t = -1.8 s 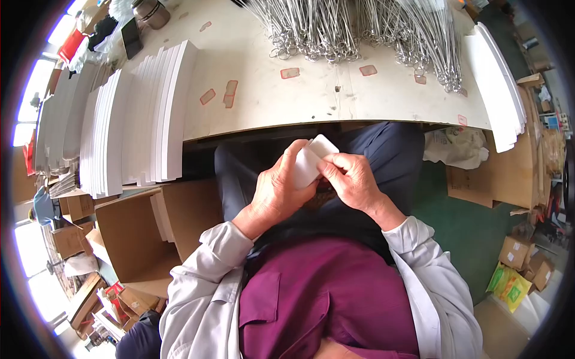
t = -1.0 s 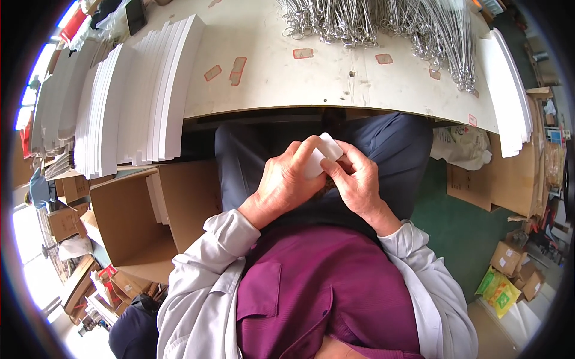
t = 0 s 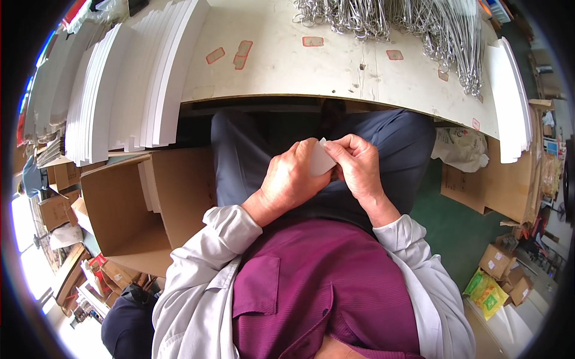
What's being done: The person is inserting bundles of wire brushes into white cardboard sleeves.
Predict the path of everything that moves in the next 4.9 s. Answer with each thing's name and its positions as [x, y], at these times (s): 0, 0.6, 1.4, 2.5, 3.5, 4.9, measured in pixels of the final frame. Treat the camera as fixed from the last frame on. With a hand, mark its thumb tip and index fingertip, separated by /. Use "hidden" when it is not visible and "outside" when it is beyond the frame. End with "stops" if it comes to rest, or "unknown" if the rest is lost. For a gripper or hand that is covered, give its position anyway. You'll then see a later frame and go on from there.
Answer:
white cardboard sleeve: [320, 159] [317, 157] [312, 144] [233, 21] stops
left hand: [327, 170]/[316, 142] [323, 167]/[312, 138] [303, 176]/[292, 139] [318, 21]/[312, 20] outside [397, 104]/[396, 101]
right hand: [326, 144]/[327, 148] [320, 157]/[321, 144] [348, 122]/[345, 110] [374, 78]/[375, 78] [331, 19]/outside [470, 85]/[457, 79]

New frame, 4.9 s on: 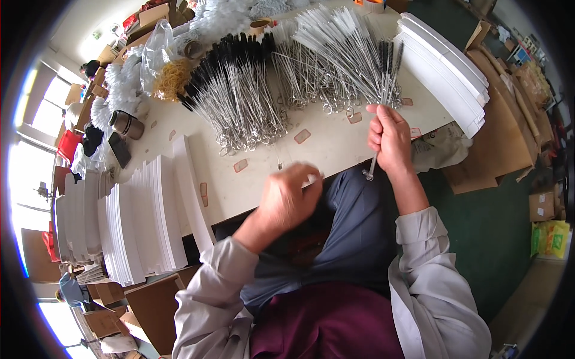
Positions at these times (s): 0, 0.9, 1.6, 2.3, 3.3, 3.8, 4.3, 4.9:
white cardboard sleeve: [190, 193] [190, 193] [190, 193] [190, 193] [190, 193] [194, 187] [172, 196] [169, 210]
bundle of wire brushes: [383, 108] [390, 101] [335, 75] [276, 104] [283, 192] [282, 203] [266, 237] [263, 232]
left hand: [317, 179]/[315, 177] [295, 102]/[293, 107] [271, 80]/[266, 85] [187, 70]/[206, 76] [233, 186]/[232, 185] [209, 203]/[193, 205] [188, 195]/[193, 184] [195, 204]/[205, 196]
right hand: [381, 105]/[368, 109] [387, 108]/[374, 115] [337, 74]/[329, 86] [296, 98]/[291, 118] [295, 201]/[292, 214] [291, 213]/[295, 224] [291, 248]/[298, 262] [285, 243]/[294, 254]

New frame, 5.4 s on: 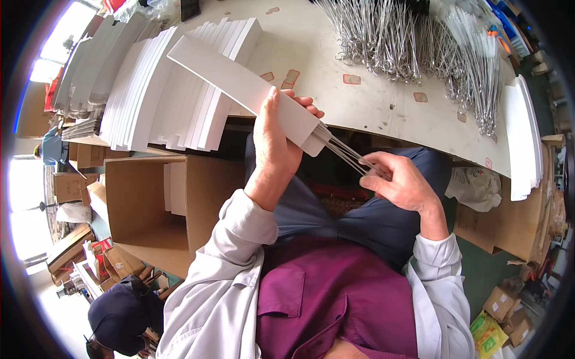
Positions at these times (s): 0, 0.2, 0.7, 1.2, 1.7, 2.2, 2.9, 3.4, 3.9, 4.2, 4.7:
white cardboard sleeve: [244, 90] [265, 95] [315, 125] [338, 188] [353, 185] [349, 188] [348, 192] [350, 194] [349, 189] [346, 187] [344, 188]
bundle of wire brushes: [341, 151] [357, 153] [364, 160] [371, 166] [377, 173] [365, 180] [360, 182] hidden hidden hidden hidden
left hand: [275, 90]/[294, 94] [291, 97]/[310, 100] [350, 214]/[350, 194] [337, 198]/[349, 168] [333, 200]/[336, 171] [332, 207]/[333, 177] [335, 210]/[336, 180] [338, 216]/[339, 185] [341, 210]/[343, 170] [341, 205]/[343, 166] [345, 205]/[345, 169]
right hand: [360, 180]/[365, 164] [366, 170]/[373, 156] [369, 158]/[367, 158] [374, 170]/[377, 164] [391, 164]/[387, 157] [364, 171]/[369, 170] [357, 180]/[359, 180] [361, 179]/[369, 181] [362, 188]/[366, 171] [355, 193]/[355, 178] [362, 190]/[352, 175]

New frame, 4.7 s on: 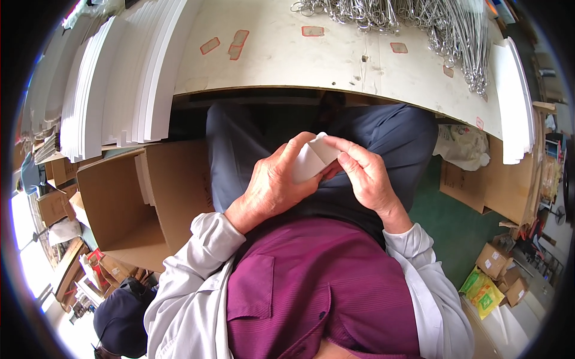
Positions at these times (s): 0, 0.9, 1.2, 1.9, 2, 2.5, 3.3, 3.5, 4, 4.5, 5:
white cardboard sleeve: [311, 161] [306, 167] [310, 165] [303, 164] [299, 163] [236, 151] [106, 76] hidden hidden hidden hidden
left hand: [318, 175]/[313, 135] [316, 176]/[304, 146] [316, 177]/[304, 149] [313, 173]/[300, 145] [311, 173]/[299, 145] [231, 161]/[224, 153] [113, 73]/[108, 61] [126, 66]/[115, 42] [252, 38]/[244, 26] stops
right hand: [336, 157]/[323, 140] [312, 156]/[317, 158] [319, 152]/[319, 158] [304, 167]/[306, 140] [304, 169]/[303, 142] [341, 100]/[337, 86] [355, 74]/[353, 71] [351, 79]/[348, 78] [492, 132]/[506, 127] [497, 142]/[510, 138] [496, 145]/[515, 143]

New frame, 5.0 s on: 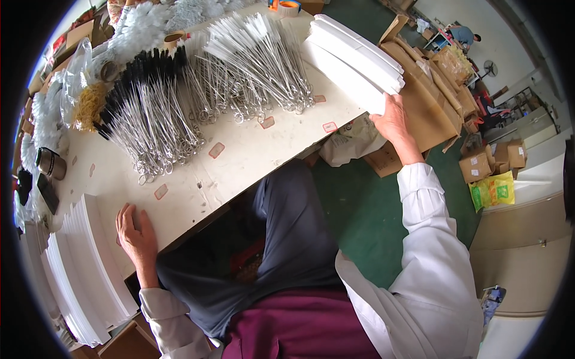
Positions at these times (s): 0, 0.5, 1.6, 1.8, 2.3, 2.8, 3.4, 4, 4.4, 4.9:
white cardboard sleeve: [349, 70] [223, 99] [181, 251] [182, 254] [186, 259] [186, 259] [191, 240] [184, 220] [175, 206] [186, 210]
left hand: [139, 213]/[131, 206] [174, 231]/[166, 221] [209, 237]/[196, 209] [208, 241]/[197, 214] [214, 246]/[204, 218] [216, 248]/[205, 223] [210, 245]/[191, 219] [189, 236]/[167, 207] [184, 217]/[165, 194] [187, 240]/[155, 215]
right hand: [372, 114]/[386, 93] [307, 152]/[310, 106] [240, 226]/[235, 197] [235, 227]/[235, 205] [239, 221]/[240, 218] [244, 221]/[244, 210] [243, 223]/[222, 195] [221, 212]/[199, 186] [208, 196]/[192, 177] [229, 205]/[211, 165]

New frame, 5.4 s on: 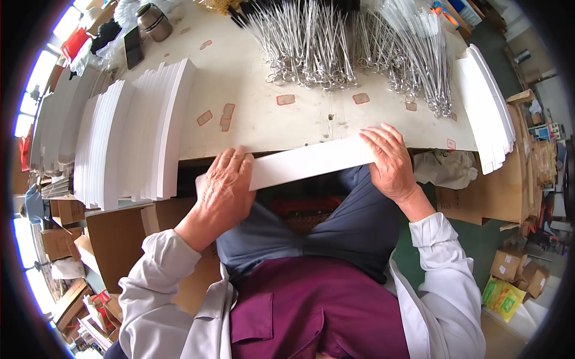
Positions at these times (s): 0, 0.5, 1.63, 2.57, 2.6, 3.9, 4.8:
white cardboard sleeve: [298, 162] [276, 166] [286, 206] [285, 216] [286, 216] [287, 219] [283, 206]
left hand: [250, 181]/[247, 151] [284, 189]/[267, 156] [293, 221]/[280, 189] [298, 222]/[278, 195] [298, 222]/[279, 195] [295, 226]/[280, 207] [290, 225]/[274, 197]
right hand: [366, 155]/[361, 131] [332, 171]/[338, 141] [291, 208]/[290, 210] [288, 207]/[287, 205] [287, 207]/[287, 205] [293, 206]/[296, 210] [296, 193]/[291, 180]

